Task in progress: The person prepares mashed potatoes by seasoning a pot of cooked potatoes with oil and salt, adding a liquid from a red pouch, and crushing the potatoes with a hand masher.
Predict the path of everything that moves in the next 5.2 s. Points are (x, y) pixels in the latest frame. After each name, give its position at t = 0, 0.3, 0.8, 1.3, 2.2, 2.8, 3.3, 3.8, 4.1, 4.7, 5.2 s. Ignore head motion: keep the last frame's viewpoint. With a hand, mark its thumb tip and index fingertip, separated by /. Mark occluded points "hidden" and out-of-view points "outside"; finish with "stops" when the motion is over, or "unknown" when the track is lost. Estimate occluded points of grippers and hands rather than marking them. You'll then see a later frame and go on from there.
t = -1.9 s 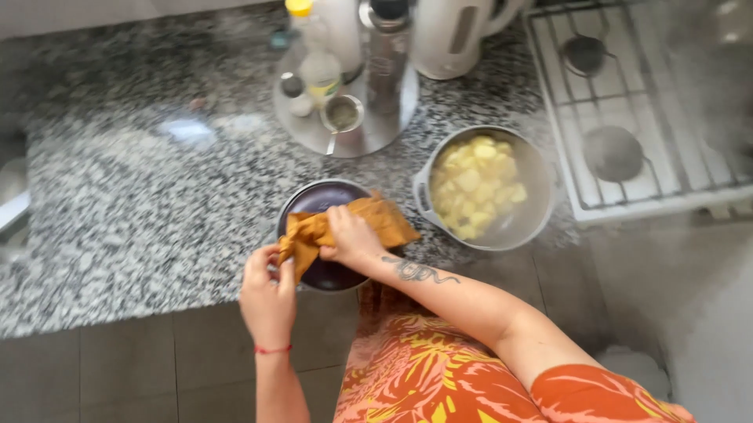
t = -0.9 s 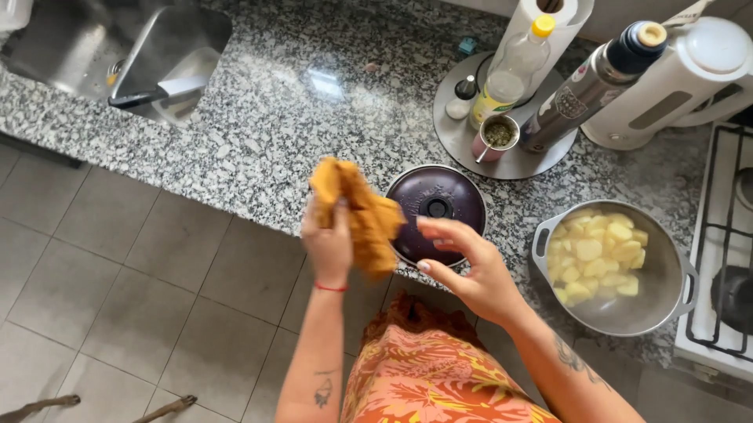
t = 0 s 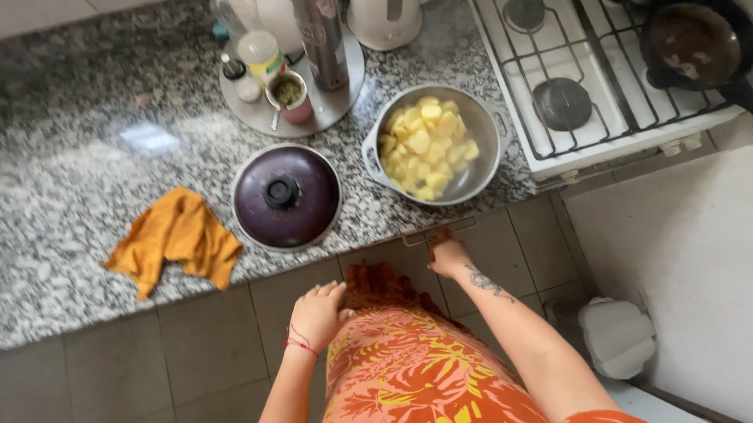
white cutlery drawer: (438, 228) (457, 257) (478, 302) (478, 302) (446, 243) hidden hidden hidden hidden hidden hidden
red-handled potato masher: hidden (480, 230) (496, 290) (568, 342) (326, 123) (362, 113) stops
clear plastic oil bottle: (253, 47) (253, 47) (253, 47) (253, 47) (253, 47) (253, 47) outside (510, 247) (505, 214) (511, 117) (517, 104)
yellow bottle cap: outside outside outside outside outside outside outside (532, 238) (429, 183) (328, 235) (340, 243)
left hand: (350, 311)/(344, 284) (412, 338)/(405, 303) (422, 395)/(422, 382) (454, 407)/(448, 387) (329, 133)/(331, 117) (242, 27)/outside outside (553, 241)/(573, 220) (454, 194)/(432, 170) (314, 221)/(332, 236) (331, 230)/(338, 252)
right hand: (428, 266)/(438, 265) (464, 339)/(462, 326) (516, 307)/(511, 293) (603, 344)/(586, 333) (482, 248)/(464, 236) (513, 175)/(501, 161) (561, 182)/(547, 168) (522, 287)/(528, 204) (533, 255)/(534, 180) (503, 125)/(473, 106) (524, 114)/(473, 86)

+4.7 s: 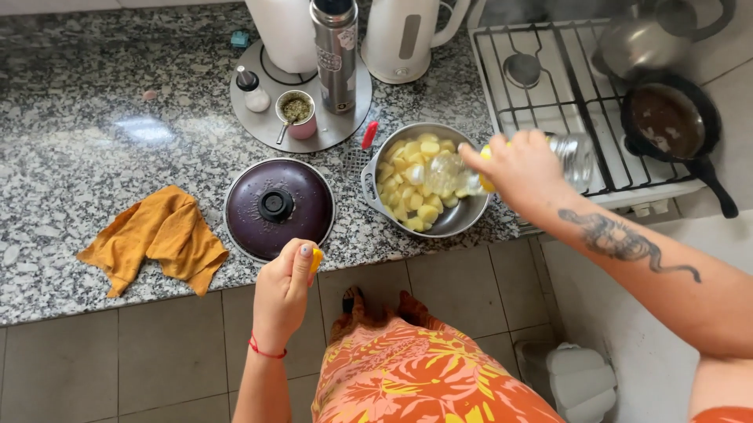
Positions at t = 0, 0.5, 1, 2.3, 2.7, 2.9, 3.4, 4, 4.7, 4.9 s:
clear plastic oil bottle: (500, 168) (507, 158) (539, 150) (499, 236) (403, 239) (181, 109) (184, 31) (198, 41) stops
yellow bottle cap: (315, 258) (326, 267) (334, 265) (458, 188) (353, 168) (128, 87) outside outside stops
glass salt shaker: (255, 98) (255, 98) (255, 98) (255, 98) (255, 98) (255, 98) (255, 98) (257, 106) (348, 242) (409, 259)
black and silver shaker top: (246, 79) (246, 79) (246, 79) (246, 79) (246, 79) (246, 79) (246, 79) (253, 91) (327, 225) (410, 248)
left hand: (305, 244)/(320, 260) (320, 255)/(324, 277) (327, 255)/(329, 275) (473, 193)/(460, 180) (357, 185)/(375, 136) (140, 93)/(123, 46) outside (264, 101)/(247, 78) (356, 241)/(356, 228) (454, 270)/(432, 263)
right hand: (492, 174)/(466, 154) (512, 169)/(469, 137) (533, 191)/(509, 123) (485, 273)/(518, 214) (416, 290)/(409, 202) (310, 219)/(310, 155) (327, 204)/(322, 180) (332, 220)/(326, 208) (323, 249)/(313, 190) (380, 276)/(381, 223)

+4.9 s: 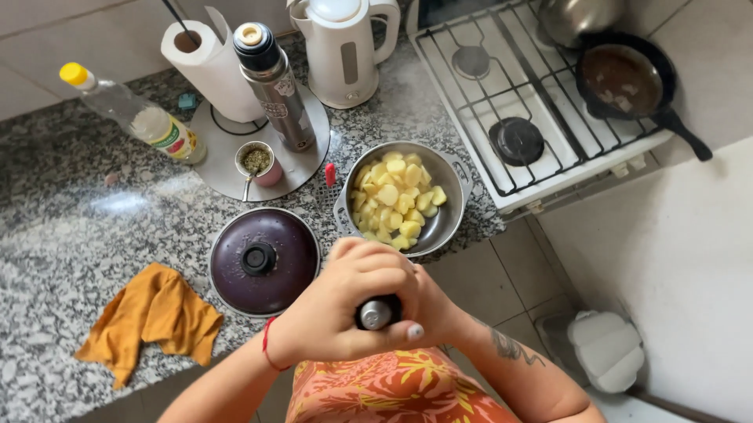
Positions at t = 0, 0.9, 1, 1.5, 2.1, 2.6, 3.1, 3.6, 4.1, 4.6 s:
glass salt shaker: (388, 305) (423, 219) (417, 232) (453, 209) (463, 184) (444, 171) (465, 176) (439, 156) (442, 165) (449, 167)
black and silver shaker top: (376, 314) (415, 193) (411, 201) (359, 194) (317, 248) (310, 247) (315, 246) (312, 251) stops
left hand: (421, 333)/(403, 323) (425, 201)/(433, 176) (400, 203)/(430, 183) (362, 193)/(356, 181) (313, 243)/(314, 240) (304, 242)/(306, 238) (307, 244)/(313, 242) (304, 249)/(310, 247) stops
right hand: (363, 332)/(354, 276) (403, 240)/(407, 211) (388, 259)/(393, 242) (429, 222)/(443, 199) (442, 210)/(453, 181) (426, 199)/(438, 167) (451, 202)/(460, 175) (425, 181)/(434, 163) (431, 194)/(441, 176) (433, 195)/(443, 171)

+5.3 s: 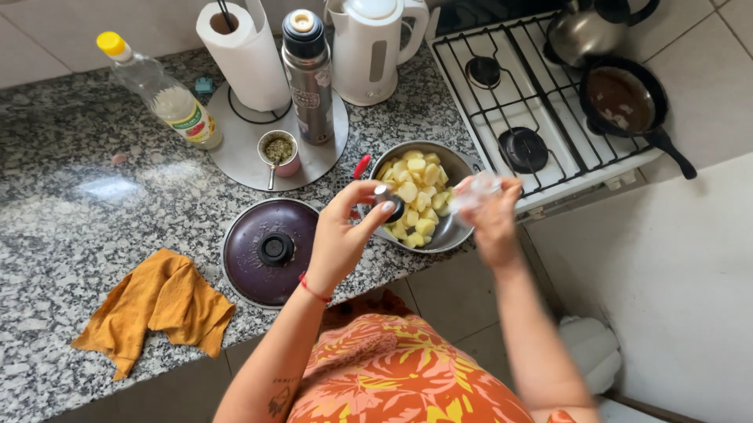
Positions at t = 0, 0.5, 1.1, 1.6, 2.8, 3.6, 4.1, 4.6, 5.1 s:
glass salt shaker: (473, 196) (479, 240) (438, 267) (225, 287) (21, 333) (68, 325) (80, 317) (32, 300) (222, 184)
black and silver shaker top: (389, 204) (456, 207) (417, 237) (177, 261) outside (36, 281) outside outside (217, 171)
left hand: (396, 201)/(389, 188) (453, 203)/(437, 195) (408, 224)/(414, 210) (225, 250)/(237, 231) outside/(33, 279) (10, 292)/(55, 222) (40, 301)/(66, 287) (109, 249)/(102, 251) (184, 299)/(155, 275)
right hand: (464, 206)/(493, 183) (442, 229)/(475, 222) (428, 244)/(399, 237) (242, 270)/(259, 252) (83, 288)/(79, 277) (139, 304)/(128, 271) (153, 272)/(127, 290) (92, 294)/(118, 262) (227, 184)/(237, 163)

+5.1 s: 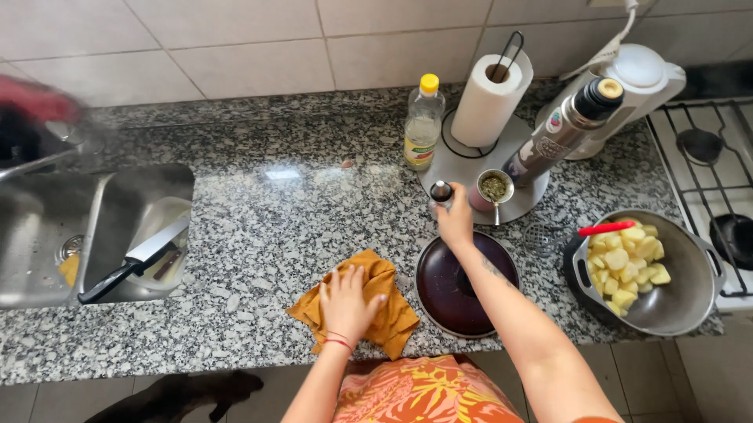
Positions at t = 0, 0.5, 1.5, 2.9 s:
orange cloth: (355, 303) (382, 271) (323, 295) hidden
left hand: (383, 296)/(363, 268) (380, 269)/(378, 271) outside unknown
right hand: (435, 202)/(448, 185) (399, 288)/(403, 249) (203, 404)/(202, 392) outside

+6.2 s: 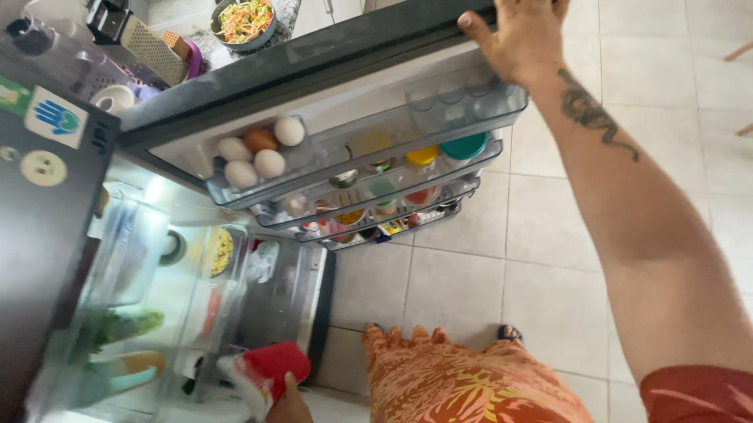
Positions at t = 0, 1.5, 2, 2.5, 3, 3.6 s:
milk pouch in red holder: (266, 371) outside outside outside outside outside
left hand: (289, 374)/(290, 385) outside outside outside outside outside

